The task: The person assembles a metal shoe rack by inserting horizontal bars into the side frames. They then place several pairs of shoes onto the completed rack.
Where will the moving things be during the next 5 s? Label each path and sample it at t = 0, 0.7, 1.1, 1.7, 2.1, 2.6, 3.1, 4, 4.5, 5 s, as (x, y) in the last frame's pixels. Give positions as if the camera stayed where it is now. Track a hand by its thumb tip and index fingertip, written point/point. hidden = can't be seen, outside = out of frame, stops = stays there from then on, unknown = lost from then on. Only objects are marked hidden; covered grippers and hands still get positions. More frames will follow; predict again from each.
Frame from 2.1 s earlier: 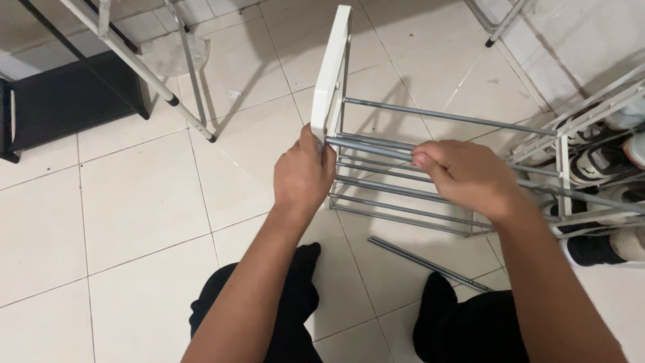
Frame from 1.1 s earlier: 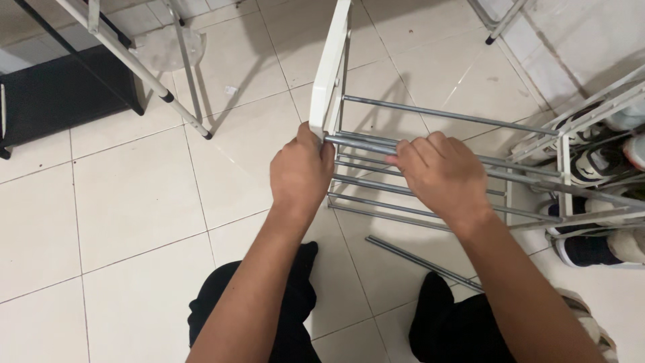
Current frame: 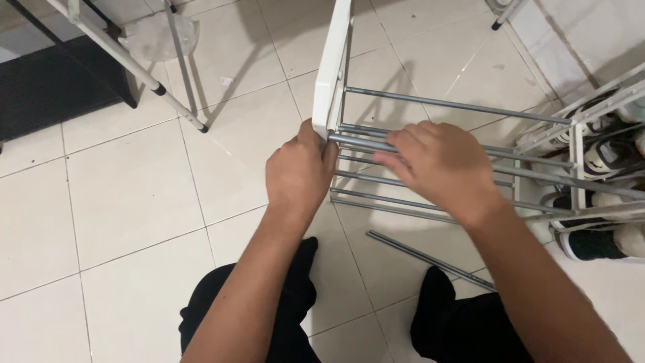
white-framed shoe rack with metal bars: (433, 156) (444, 156) (444, 157) (458, 139) stops
gray metal rod: (489, 166) (504, 171) (505, 164) (524, 160) (523, 149) (515, 150) (523, 155) (516, 155) stops
left hand: (333, 144)/(315, 129) (329, 143)/(313, 132) (327, 139)/(314, 132) (328, 130)/(311, 125) (330, 130)/(314, 119) (330, 131)/(316, 118) (328, 129)/(312, 121) (322, 127)/(307, 120) stops
right hand: (377, 156)/(396, 146) (376, 157)/(398, 145) (380, 146)/(401, 147) (418, 152)/(432, 139) (419, 139)/(430, 137) (418, 135)/(429, 143) (413, 141)/(426, 141) (401, 142)/(423, 141) (397, 141)/(411, 139) (439, 156)/(459, 147)

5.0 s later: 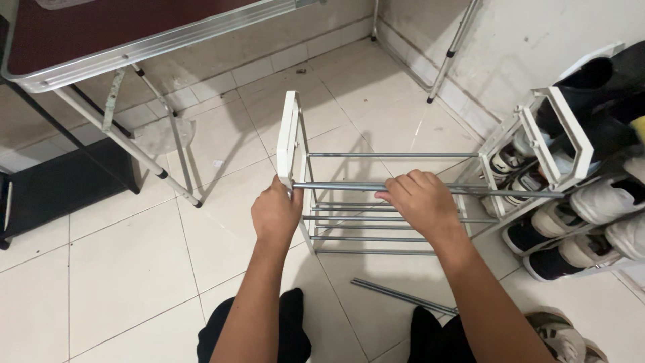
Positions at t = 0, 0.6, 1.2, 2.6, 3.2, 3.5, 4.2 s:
white-framed shoe rack with metal bars: (396, 189) (395, 188) (398, 196) (403, 201) (404, 200) (399, 197) (396, 193)
gray metal rod: (426, 190) (429, 188) (422, 196) (405, 194) (401, 191) stops
left hand: (298, 187)/(285, 189) (294, 187)/(283, 189) (293, 190)/(264, 178) (552, 210)/(518, 202) (543, 204)/(514, 199) stops
right hand: (378, 197)/(389, 189) (374, 189)/(384, 185) (382, 198)/(396, 176) (562, 200)/(571, 189) (563, 210)/(570, 185) (559, 208)/(568, 189) (556, 206)/(562, 188)

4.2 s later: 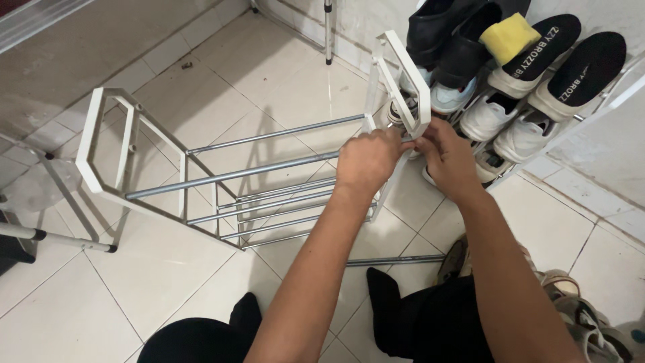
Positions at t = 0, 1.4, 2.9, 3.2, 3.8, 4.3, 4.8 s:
white-framed shoe rack with metal bars: (275, 173) (279, 175) (283, 183) (282, 184) (295, 164) (293, 170) (293, 170)
gray metal rod: (274, 167) (273, 168) (273, 172) (274, 174) (291, 153) stops
gray metal rod: (398, 260) (398, 260) (398, 260) (398, 260) (398, 260) (398, 260) (375, 252)
left hand: (411, 144)/(387, 148) (337, 159)/(312, 150) (176, 179)/(96, 198) (170, 186)/(98, 202) (191, 188)/(127, 199) (324, 266)/(319, 248) (322, 264)/(323, 258)
right hand: (421, 140)/(422, 121) (378, 129)/(405, 122) (365, 138)/(405, 121) (381, 139)/(408, 122) (415, 108)/(427, 89) (397, 204)/(400, 193) (384, 254)/(384, 250)

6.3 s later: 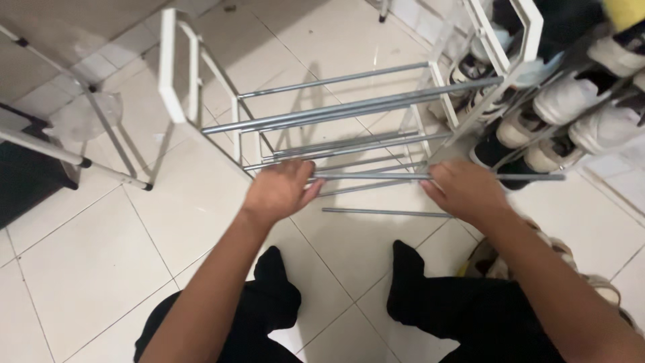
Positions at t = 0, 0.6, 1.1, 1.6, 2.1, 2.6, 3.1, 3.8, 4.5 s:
white-framed shoe rack with metal bars: (343, 123) (350, 125) (366, 140) (364, 148) (360, 158) (363, 165) (364, 163) (363, 163) (370, 159)
gray metal rod: (353, 106) (372, 105) (388, 154) (390, 178) (374, 210) (380, 214) (379, 212) (378, 213) (391, 212)
gray metal rod: (423, 176) (375, 103) (393, 135) (345, 146) (338, 112) (348, 156) (350, 148) (350, 150) (332, 171)
left hand: (320, 182)/(306, 172) (208, 113)/(189, 89) (234, 122)/(225, 95) (218, 157)/(183, 123) (208, 174)/(177, 145) (207, 170)/(180, 141) (206, 167)/(184, 142) (205, 164)/(182, 138) (208, 160)/(182, 138)
right hand: (425, 185)/(433, 176) (394, 110)/(405, 100) (405, 142)/(411, 129) (356, 146)/(346, 126) (334, 124)/(321, 107) (351, 163)/(331, 147) (349, 158)/(328, 139) (349, 159)/(328, 141) (300, 169)/(304, 156)

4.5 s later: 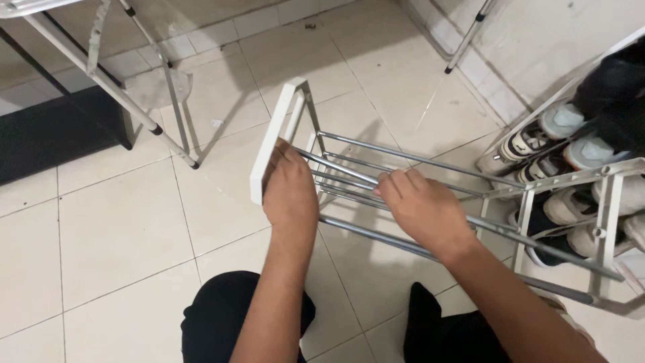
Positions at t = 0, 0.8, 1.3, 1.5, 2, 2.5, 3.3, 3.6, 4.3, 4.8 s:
gray metal rod: (438, 254) (438, 250) (442, 249) (440, 249) (441, 250) (440, 250) (437, 249) (438, 245) stops
gray metal rod: (448, 211) (462, 189) (460, 192) (458, 184) (456, 188) (463, 191) (462, 196) (464, 187) (460, 181) (456, 184)
left hand: (289, 166)/(275, 140) (292, 166)/(281, 155) (293, 167)/(283, 155) (294, 167)/(284, 154) (297, 167)/(288, 155) (297, 164)/(287, 152) (291, 152)/(286, 148) (292, 162)/(280, 121) stops
right hand: (379, 195)/(386, 184) (356, 170)/(361, 159) (342, 167)/(355, 162) (334, 164)/(348, 161) (331, 162)/(343, 156) (335, 152)/(346, 160) (367, 173)/(372, 174) (369, 173)/(379, 162) (363, 163)/(377, 161) (365, 156)/(374, 165)

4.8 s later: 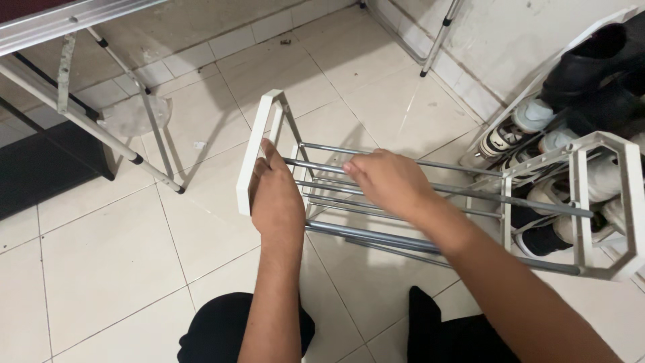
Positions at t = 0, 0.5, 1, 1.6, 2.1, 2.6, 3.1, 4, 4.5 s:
white-framed shoe rack with metal bars: (403, 197) (405, 197) (407, 197) (387, 198) (381, 214) (374, 216) (369, 216) stops
gray metal rod: (423, 245) (426, 243) (426, 240) (390, 239) (393, 258) (400, 263) (391, 272) stops
gray metal rod: (435, 187) (436, 185) (429, 178) (403, 178) (390, 202) (385, 206) (375, 209) stops
left hand: (277, 179)/(259, 141) (279, 181)/(261, 139) (280, 175)/(257, 139) (550, 200)/(534, 185) (561, 191)/(508, 196) (546, 188)/(499, 194) (528, 188)/(507, 184) (517, 188)/(509, 196) (517, 186)/(508, 191)
right hand: (345, 166)/(356, 174) (341, 171)/(350, 173) (512, 189)/(571, 181) (538, 197)/(586, 181) (547, 193)/(554, 195) (547, 194)/(553, 185) (543, 184)/(551, 181) (553, 170)/(549, 178) (551, 169)/(547, 177)

